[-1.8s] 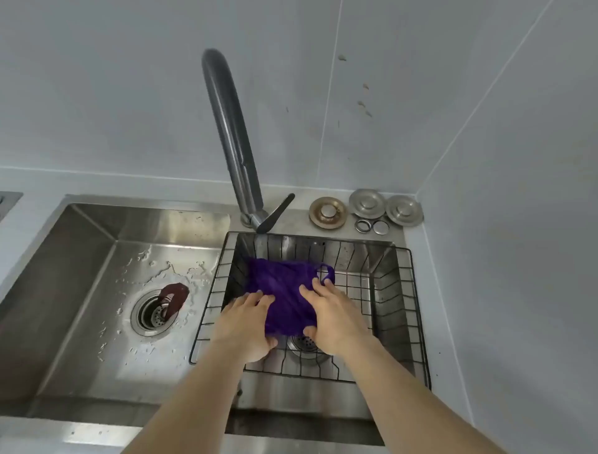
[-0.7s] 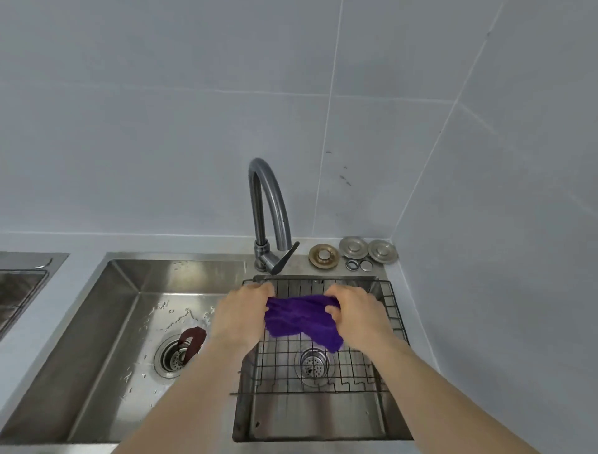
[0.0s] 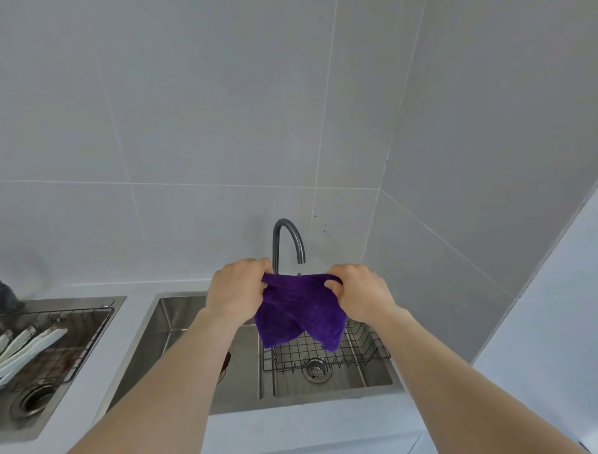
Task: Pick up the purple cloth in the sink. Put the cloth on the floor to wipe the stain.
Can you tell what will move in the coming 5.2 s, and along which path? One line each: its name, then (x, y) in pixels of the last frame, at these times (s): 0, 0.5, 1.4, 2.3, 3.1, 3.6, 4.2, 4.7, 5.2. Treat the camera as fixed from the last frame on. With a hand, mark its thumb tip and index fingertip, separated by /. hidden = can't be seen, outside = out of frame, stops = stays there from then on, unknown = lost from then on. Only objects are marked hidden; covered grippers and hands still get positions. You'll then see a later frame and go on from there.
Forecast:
purple cloth: (300, 306) (345, 377) outside outside outside outside outside outside outside
left hand: (263, 275)/(271, 273) (298, 342)/(311, 339) outside outside outside outside outside stops
right hand: (329, 278)/(328, 280) (385, 340)/(376, 338) outside outside outside outside outside outside outside

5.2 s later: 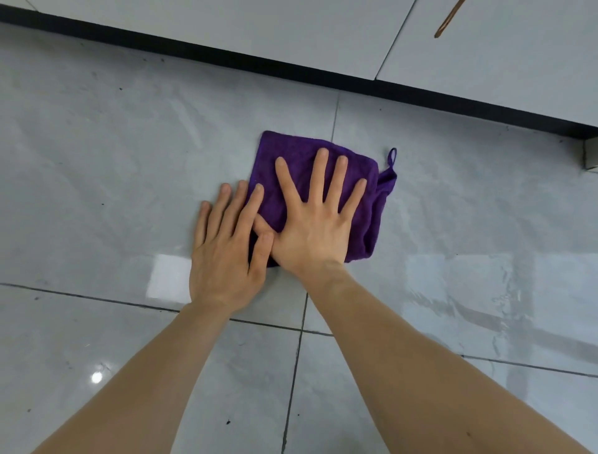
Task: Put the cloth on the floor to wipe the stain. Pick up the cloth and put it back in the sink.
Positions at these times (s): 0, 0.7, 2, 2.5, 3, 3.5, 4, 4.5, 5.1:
purple cloth: (316, 198) (361, 353) (366, 313) (364, 344) (367, 342) (379, 403) outside hidden hidden
left hand: (264, 228)/(255, 187) (301, 291)/(283, 239) (310, 300)/(289, 247) (342, 353)/(342, 294) (332, 427)/(345, 364) (334, 432)/(354, 423) outside unknown
right hand: (255, 208)/(287, 161) (296, 376)/(328, 306) (307, 324)/(340, 267) (358, 374)/(381, 324) (399, 423)/(395, 380) (441, 450)/(418, 437) outside unknown

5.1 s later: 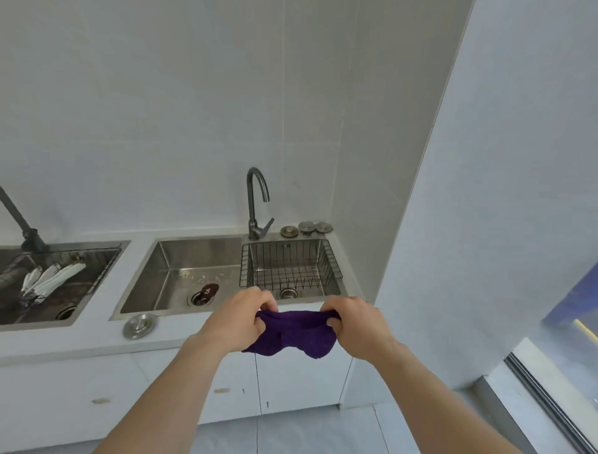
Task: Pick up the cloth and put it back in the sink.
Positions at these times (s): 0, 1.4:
purple cloth: (295, 332) (285, 231)
left hand: (255, 319)/(277, 317) (261, 227)/(274, 222)
right hand: (335, 318)/(323, 317) (306, 220)/(299, 219)

